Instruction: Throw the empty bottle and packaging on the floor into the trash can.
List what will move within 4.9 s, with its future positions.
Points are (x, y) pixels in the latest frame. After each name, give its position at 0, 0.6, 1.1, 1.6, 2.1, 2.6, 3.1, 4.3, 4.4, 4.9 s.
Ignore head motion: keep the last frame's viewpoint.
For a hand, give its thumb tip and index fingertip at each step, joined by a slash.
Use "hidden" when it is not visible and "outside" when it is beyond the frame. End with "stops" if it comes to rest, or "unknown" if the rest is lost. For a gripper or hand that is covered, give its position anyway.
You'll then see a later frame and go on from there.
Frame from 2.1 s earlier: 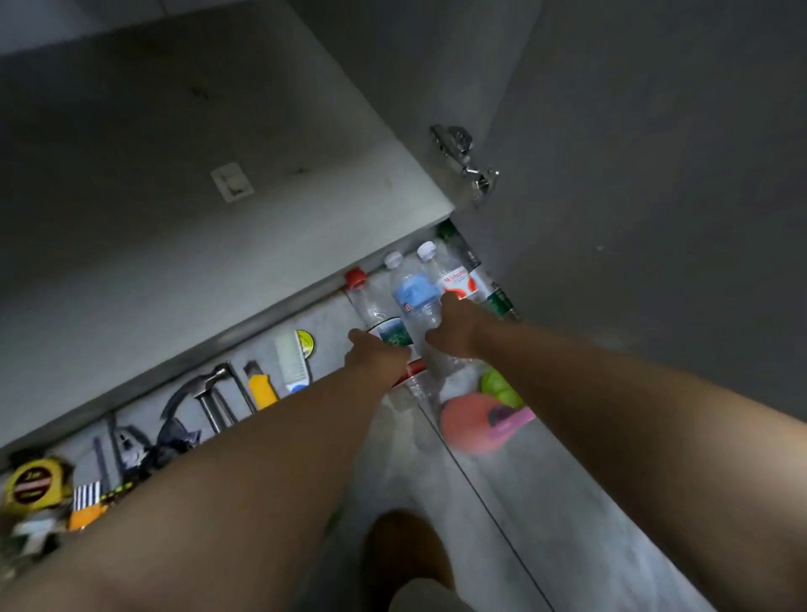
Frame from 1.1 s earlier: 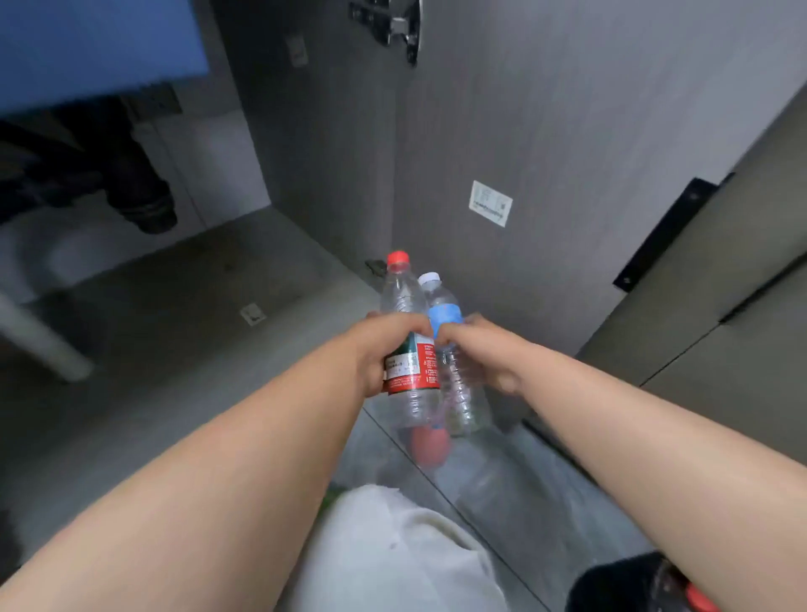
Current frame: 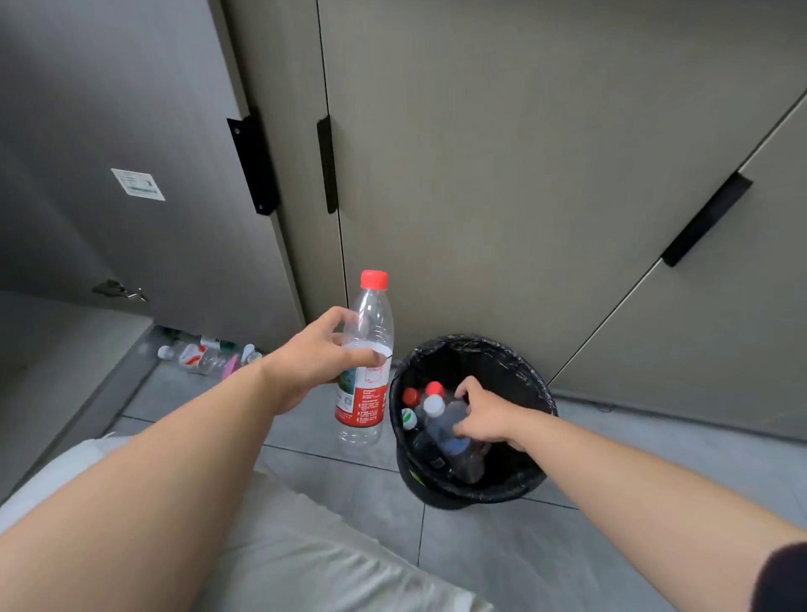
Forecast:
empty bottle with red cap and red label: (366, 360) (427, 362) (469, 443) (456, 441) stops
empty bottle with blue label: (451, 437) (448, 472) stops
empty bottle with white cap and orange-white label: (197, 358) (197, 358) (197, 358) (197, 358) (197, 358) (191, 356) (165, 415) (279, 338) (319, 342) (381, 349)
empty bottle with green cap and green label: (212, 343) (212, 343) (212, 343) (212, 343) (212, 343) (193, 337) (192, 388) (316, 300) (365, 313) (469, 377)
left hand: (384, 360)/(372, 332) (393, 364)/(390, 334) (340, 348)/(348, 346) (127, 371)/(131, 383) (144, 406)/(151, 414) (160, 408)/(163, 411) (164, 394)/(156, 409) (290, 314)/(285, 316) (329, 317)/(327, 317) (389, 326)/(372, 315)
right hand: (455, 433)/(458, 403) (406, 353)/(415, 326) (467, 438)/(463, 407) (264, 341)/(238, 342) (189, 384)/(203, 363) (176, 368)/(208, 339) (164, 392)/(192, 375) (272, 293)/(301, 272) (334, 303)/(356, 282) (469, 391)/(467, 356)

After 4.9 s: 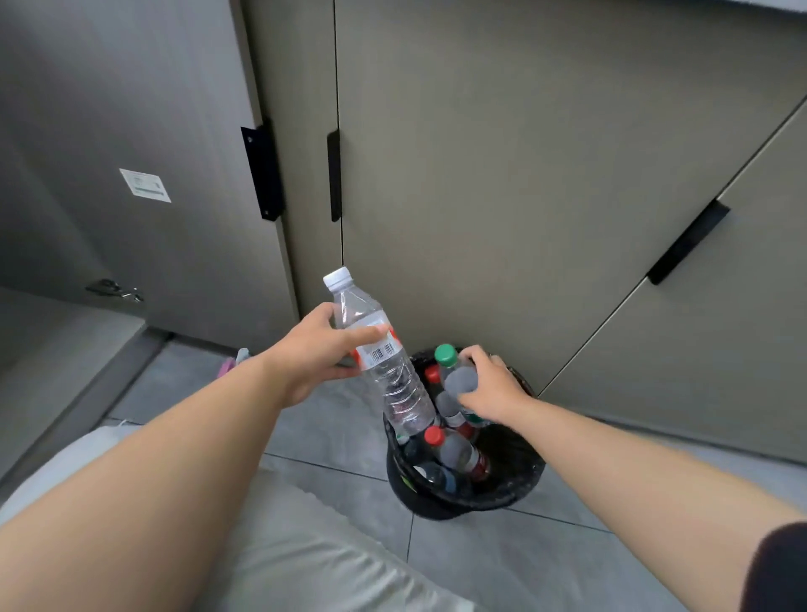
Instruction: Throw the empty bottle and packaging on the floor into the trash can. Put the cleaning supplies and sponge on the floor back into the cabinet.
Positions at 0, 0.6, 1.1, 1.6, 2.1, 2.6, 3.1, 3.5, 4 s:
empty bottle with white cap and orange-white label: (381, 353) (406, 371) (462, 459) (433, 469) hidden hidden hidden hidden hidden
empty bottle with green cap and green label: (463, 385) (458, 416) (458, 416) (458, 416) hidden hidden hidden hidden hidden
green liquid bottle with purple cap: (131, 533) (131, 533) (131, 533) (131, 533) (131, 533) (131, 533) (128, 535) (125, 504) (118, 387)
green soap pump bottle: (242, 378) (242, 378) (242, 378) (242, 378) (242, 378) (242, 378) (247, 378) (225, 371) (161, 352)
left hand: (389, 332)/(371, 321) (403, 360)/(402, 341) (366, 355)/(369, 349) (193, 318)/(203, 314) outside (128, 443)/(126, 431) (108, 522)/(120, 500) (99, 470)/(94, 458) (99, 371)/(93, 365)
right hand: (461, 399)/(461, 365) (396, 392)/(399, 354) (475, 478)/(459, 444) (335, 348)/(306, 352) (154, 395)/(139, 407) (225, 419)/(219, 437) (245, 355)/(242, 353) (219, 343)/(225, 340) (150, 327)/(154, 323)

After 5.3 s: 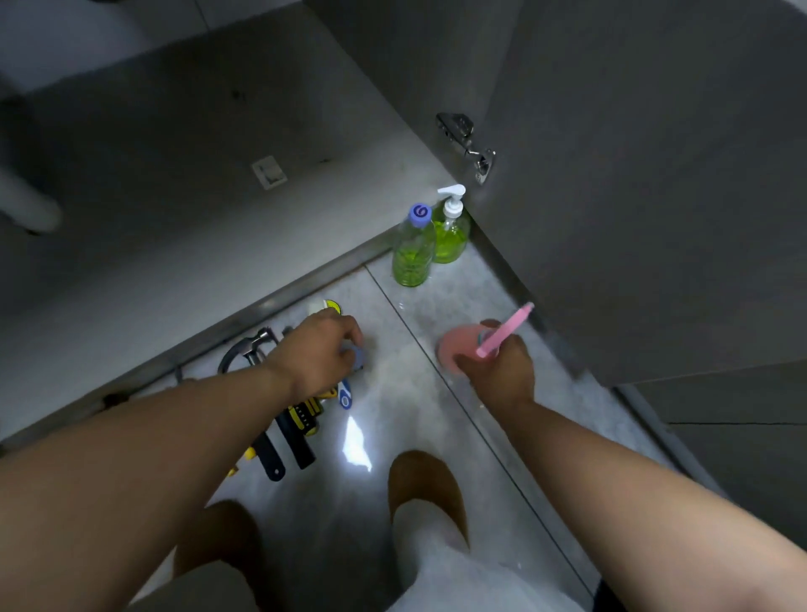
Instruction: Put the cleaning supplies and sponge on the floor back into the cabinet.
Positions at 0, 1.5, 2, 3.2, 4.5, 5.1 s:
pink spray bottle: (469, 347) (452, 267) stops
green-yellow sponges in clear bags: hidden (19, 493) (35, 491) (129, 429) (493, 306) (493, 311)
left hand: (347, 347)/(359, 343) (109, 511)/(73, 450) (120, 488)/(97, 462) (126, 458)/(104, 481) (372, 331)/(367, 352) (383, 334)/(381, 346)
right hand: (455, 354)/(480, 324) (190, 404)/(202, 390) (161, 467)/(190, 462) (183, 389)/(191, 392) (486, 314)/(485, 314) (488, 314)/(482, 320)

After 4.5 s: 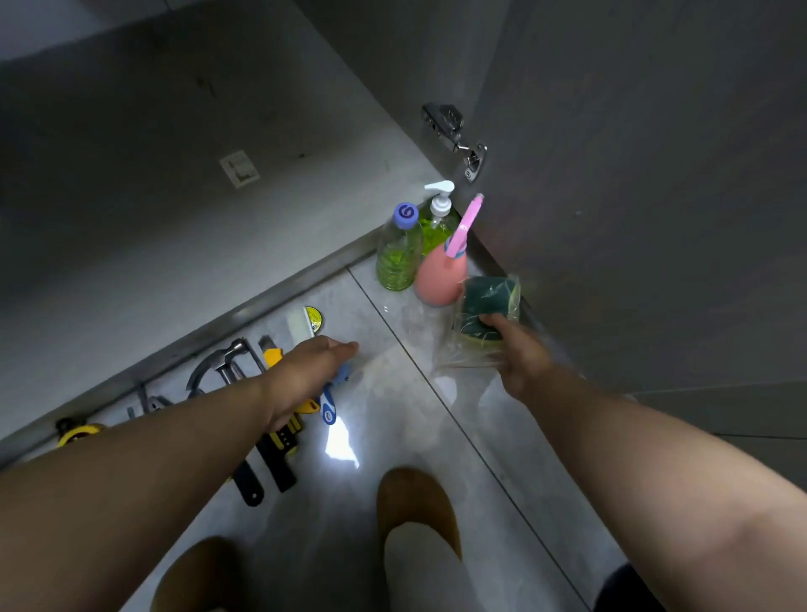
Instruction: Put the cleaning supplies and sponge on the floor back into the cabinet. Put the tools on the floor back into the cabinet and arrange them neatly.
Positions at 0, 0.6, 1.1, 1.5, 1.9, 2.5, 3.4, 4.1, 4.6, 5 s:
tape roll with yellow label: (313, 319) (313, 319) (313, 319) (313, 319) (313, 319) (313, 319) (351, 355) (398, 329) (360, 271) (360, 271)
black plastic fitting: (192, 411) (192, 411) (192, 411) (192, 411) (192, 411) (192, 411) (227, 438) (301, 358) (318, 355) (362, 332)
left hand: (356, 343)/(351, 366) (368, 346)/(366, 359) (351, 347)/(351, 364) (281, 355)/(280, 369) (260, 412)/(272, 374) (293, 429)/(319, 368) (207, 441)/(236, 408) (293, 377)/(287, 371) (299, 371)/(304, 363) (306, 365)/(314, 350)
right hand: (478, 320)/(477, 320) (480, 320)/(472, 325) (492, 300)/(489, 307) (463, 329)/(496, 331) (331, 396)/(328, 358) (332, 348)/(327, 319) (335, 370)/(349, 345) (387, 339)/(402, 325) (358, 308)/(372, 287) (376, 344)/(381, 342)

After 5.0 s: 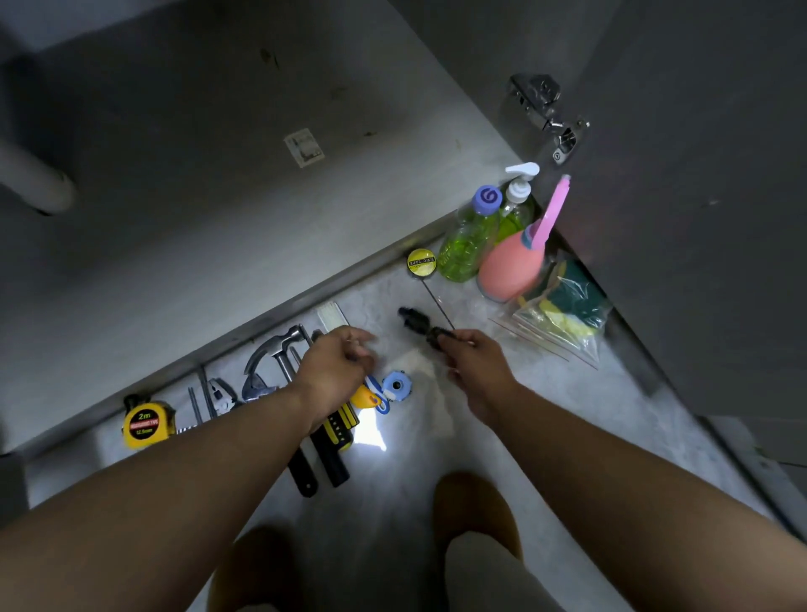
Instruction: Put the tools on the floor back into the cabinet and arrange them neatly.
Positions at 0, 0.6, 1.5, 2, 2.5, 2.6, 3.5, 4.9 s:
black plastic fitting: (422, 326) (449, 293) stops
blue and white scrub brush: (343, 334) (343, 334) (337, 351) (395, 333) (432, 320) (438, 319) stops
white plastic fitting: (149, 464) (149, 464) (149, 464) (205, 441) (264, 416) (290, 410) (375, 320) (389, 293)
blue plastic fitting: (397, 385) (397, 385) (397, 385) (397, 385) (397, 385) (397, 385) (412, 357) (408, 319)
left hand: (368, 357)/(375, 343) (320, 413)/(340, 363) (283, 467)/(300, 401) (177, 462)/(176, 432) (268, 398)/(289, 401) (289, 400)/(308, 398) (385, 323)/(384, 318) (167, 500)/(169, 471)
right hand: (440, 339)/(445, 338) (404, 362)/(401, 373) (351, 365)/(360, 378) (402, 349)/(401, 358) (448, 339)/(440, 347) (452, 340)/(446, 345) (407, 359)/(414, 349) (324, 410)/(336, 404)

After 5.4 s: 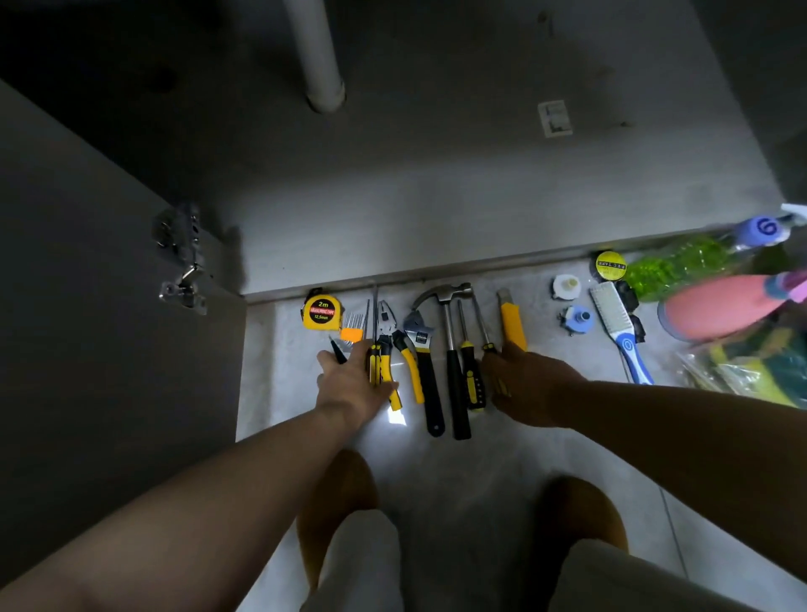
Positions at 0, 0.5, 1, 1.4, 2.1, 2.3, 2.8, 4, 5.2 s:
claw hammer with black handle: (454, 363) (454, 363) (472, 360) (423, 387) (297, 374) (296, 373) (302, 368) (302, 350) (302, 350)
adjustable wrench: (426, 372) (426, 372) (426, 372) (426, 372) (426, 372) (442, 369) (440, 369) (335, 364) (340, 389)
yellow tape measure: (323, 312) (323, 312) (367, 324) (371, 326) (371, 326) (371, 326) (371, 326) (368, 326) (539, 315)
hex key set in orange holder: (352, 329) (385, 303) (385, 303) (385, 303) (385, 303) (385, 303) (385, 303) (385, 303) (388, 320)
black tester pen: (339, 352) (378, 346) (387, 353) (383, 361) (375, 378) stops
pair of small yellow-black screwdrivers: (373, 356) (389, 361) (394, 346) (392, 356) (389, 375) stops
left hand: (394, 379)/(369, 338) (388, 361)/(378, 326) (384, 363)/(384, 318) (403, 350)/(402, 355) (301, 369)/(313, 366) (311, 373)/(305, 363) (304, 373)/(306, 368) (333, 373)/(334, 363) (384, 326)/(382, 309)
right hand: (491, 398)/(481, 359) (473, 370)/(480, 364) (457, 367)/(477, 377) (417, 395)/(424, 404) (453, 373)/(458, 363) (451, 393)/(459, 378) (446, 390)/(449, 384) (394, 361)/(371, 326) (546, 335)/(551, 302)

